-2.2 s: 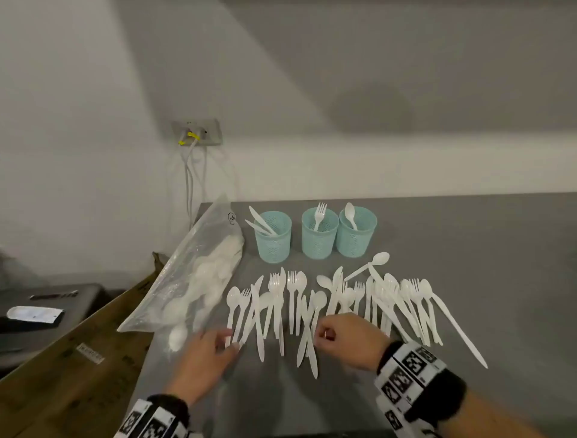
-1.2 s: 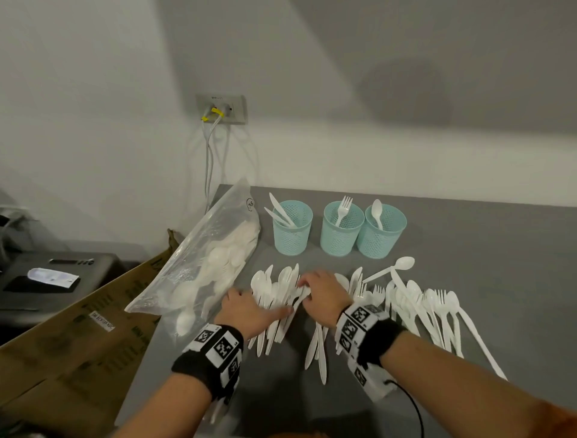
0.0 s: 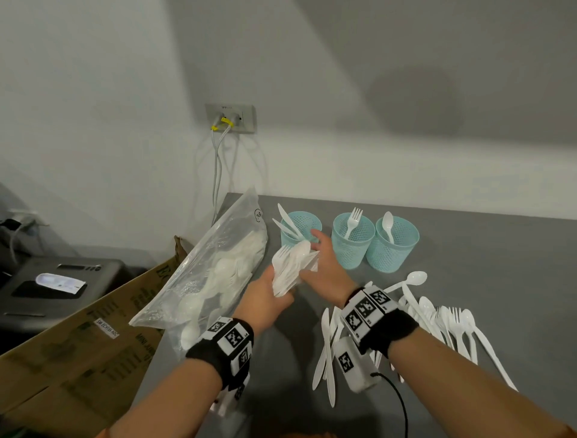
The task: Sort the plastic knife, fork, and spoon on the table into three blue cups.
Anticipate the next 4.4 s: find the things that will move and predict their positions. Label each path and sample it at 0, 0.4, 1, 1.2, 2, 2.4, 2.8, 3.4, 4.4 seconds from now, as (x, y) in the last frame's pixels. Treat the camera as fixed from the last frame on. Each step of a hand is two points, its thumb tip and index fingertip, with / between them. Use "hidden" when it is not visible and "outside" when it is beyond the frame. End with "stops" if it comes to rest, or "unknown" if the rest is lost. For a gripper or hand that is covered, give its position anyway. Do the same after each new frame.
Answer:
bunch of white plastic cutlery: (290, 266) (283, 254) (290, 249) (290, 246) (307, 250) (308, 243) (308, 239) (285, 226) (284, 216)
white plastic knives: hidden hidden hidden (309, 240) (328, 218) (353, 175) (334, 199) (328, 156) (318, 215)
left hand: (294, 290)/(287, 266) (301, 265)/(300, 256) (304, 255)/(309, 256) (312, 257)/(310, 246) (318, 263)/(312, 257) (317, 257)/(312, 254) (320, 245)/(309, 237) (298, 237)/(294, 231) (298, 220)/(298, 229)
right hand: (295, 270)/(309, 230) (293, 246)/(277, 226) (294, 247)/(312, 247) (302, 240)/(311, 246) (311, 223)/(311, 222) (377, 127)/(372, 134) (308, 212)/(324, 213) (354, 114)/(360, 120) (313, 189)/(309, 197)

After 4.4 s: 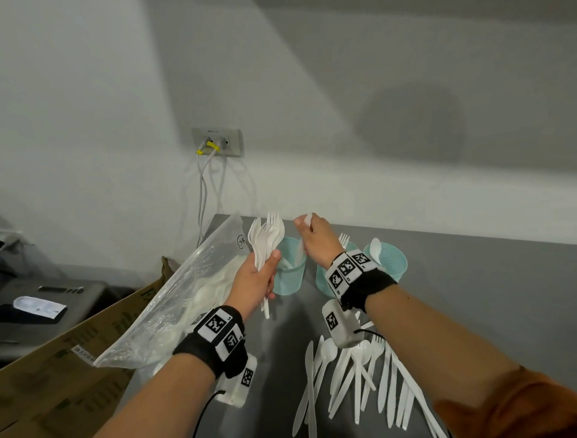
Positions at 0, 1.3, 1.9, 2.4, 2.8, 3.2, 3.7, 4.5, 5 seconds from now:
bunch of white plastic cutlery: (264, 246) (276, 243) (281, 241) (301, 239) (303, 239) (313, 243) (324, 245) (306, 239) (313, 240)
white plastic forks: hidden (310, 214) (322, 223) (334, 241) (363, 231) (346, 217) (365, 189) (372, 193) (334, 256)
left hand: (279, 250)/(279, 259) (277, 238)/(293, 256) (274, 233)/(297, 251) (297, 239)/(315, 249) (313, 246)/(316, 256) (319, 252)/(320, 255) (317, 251)/(323, 261) (303, 253)/(312, 252) (305, 252)/(311, 262)
right hand: (295, 216)/(292, 224) (308, 204)/(309, 207) (295, 223)/(302, 232) (307, 241)/(326, 257) (363, 212)/(350, 221) (329, 232)/(323, 214) (350, 190)/(345, 192) (361, 194)/(364, 187) (335, 234)/(347, 226)

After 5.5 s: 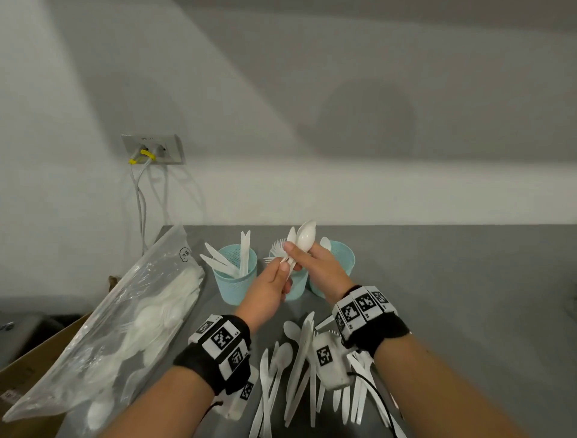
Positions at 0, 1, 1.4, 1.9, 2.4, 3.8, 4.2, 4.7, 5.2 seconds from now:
bunch of white plastic cutlery: (300, 244) (324, 253) stops
bunch of white plastic cutlery: (290, 368) (290, 368) (290, 368) (279, 377) (286, 359) (251, 291) (244, 286) (229, 272) (233, 267)
white plastic knives: hidden hidden hidden hidden hidden hidden hidden (266, 282) (249, 261)
left hand: (286, 259)/(299, 269) (290, 336)/(285, 336) (279, 383)/(256, 365) (270, 363)/(266, 367) (298, 396)/(265, 344) (255, 311)/(255, 303) (254, 287)/(263, 297) (239, 278)/(250, 282) (240, 273)/(253, 275)
right hand: (284, 245)/(286, 259) (333, 261)/(342, 246) (329, 331)/(328, 340) (300, 384)/(300, 377) (313, 355)/(312, 341) (264, 291)/(272, 271) (255, 272)/(259, 277) (286, 241)/(280, 246) (250, 256)/(252, 267)

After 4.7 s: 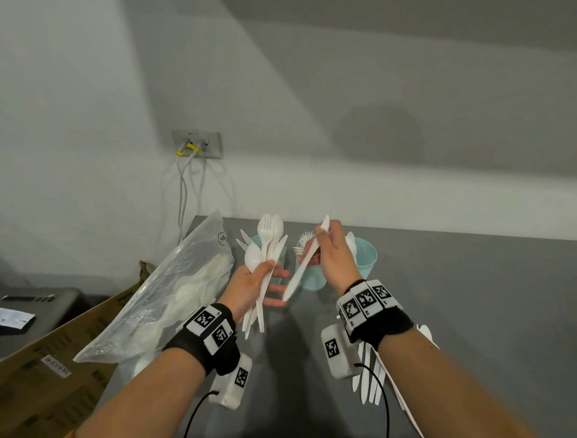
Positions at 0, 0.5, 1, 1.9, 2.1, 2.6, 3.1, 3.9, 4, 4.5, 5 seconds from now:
bunch of white plastic cutlery: (264, 255) (269, 250) (236, 240) (245, 233) (248, 237) (267, 235) (272, 248) (254, 235) (244, 237) (248, 229) (265, 231)
white plastic knives: (307, 258) (292, 242) (292, 214) (274, 239) stops
white plastic forks: hidden hidden hidden hidden hidden hidden hidden (296, 175) (297, 174) (272, 225) (290, 212)
left hand: (275, 260)/(283, 265) (276, 255)/(287, 258) (244, 247)/(245, 249) (254, 234)/(253, 252) (258, 237)/(255, 242) (271, 239)/(268, 237) (269, 255)/(265, 247) (250, 250)/(244, 249) (241, 247)/(238, 249) (247, 236)/(251, 249) (258, 249)/(259, 242)
right hand: (319, 228)/(314, 232) (286, 240)/(286, 251) (297, 188)/(300, 182) (273, 211)/(270, 215) (266, 201)/(268, 209) (286, 214)/(277, 200) (278, 234)/(274, 233) (322, 151)/(320, 156) (324, 153)/(322, 157) (272, 221)/(274, 242) (279, 206)/(286, 215)

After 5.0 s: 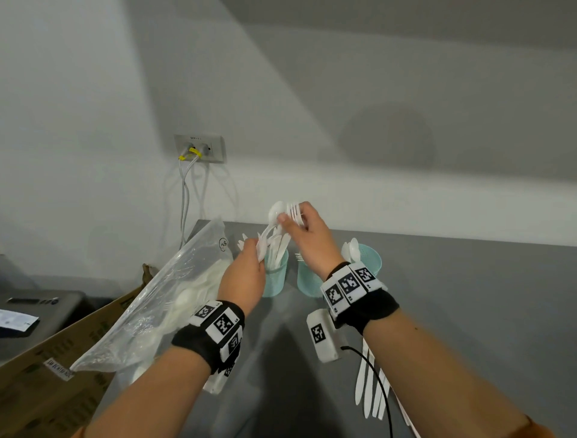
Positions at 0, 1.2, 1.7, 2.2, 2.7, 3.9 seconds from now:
bunch of white plastic cutlery: (267, 237) (282, 231) (292, 230) (302, 232) (360, 239) (362, 255)
white plastic forks: (292, 219) (345, 217) (346, 215) (315, 253) stops
left hand: (260, 256)/(261, 249) (286, 252)/(288, 248) (293, 245)/(300, 239) (300, 243)/(309, 255) (355, 272)/(359, 261) (358, 313)/(352, 302)
right hand: (280, 213)/(288, 222) (345, 207)/(342, 203) (347, 196)/(329, 196) (340, 221)/(316, 225) (347, 243)/(348, 245) (391, 315)/(389, 313)

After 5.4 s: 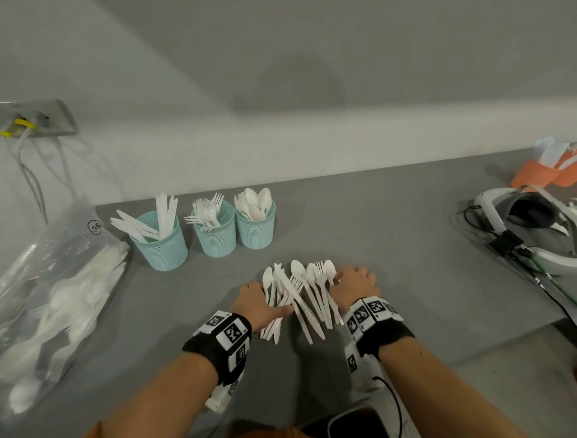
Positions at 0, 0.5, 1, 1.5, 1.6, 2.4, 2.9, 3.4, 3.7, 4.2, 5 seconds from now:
bunch of white plastic cutlery: (299, 296) (293, 296) (303, 281) (294, 284) (292, 284) (196, 255) (183, 245) (158, 231) (147, 222) (132, 226) (132, 222)
white plastic knife: hidden hidden hidden hidden hidden hidden hidden (200, 211) (175, 173) (152, 186) (135, 158)
left hand: (297, 307)/(268, 296) (316, 311)/(284, 287) (298, 316)/(280, 280) (282, 298)/(278, 286) (282, 296)/(277, 290) (226, 264)/(217, 254) (212, 259)/(215, 266) (186, 237)/(193, 239) (170, 237)/(169, 234) (143, 234)/(137, 230) (138, 239)/(125, 226)
right hand: (336, 284)/(340, 276) (316, 306)/(308, 295) (316, 283)/(313, 253) (301, 298)/(302, 275) (298, 300)/(301, 283) (205, 251)/(191, 228) (195, 232)/(189, 221) (199, 174)/(196, 172) (153, 175)/(152, 181) (124, 202)/(131, 198) (97, 151)/(120, 153)

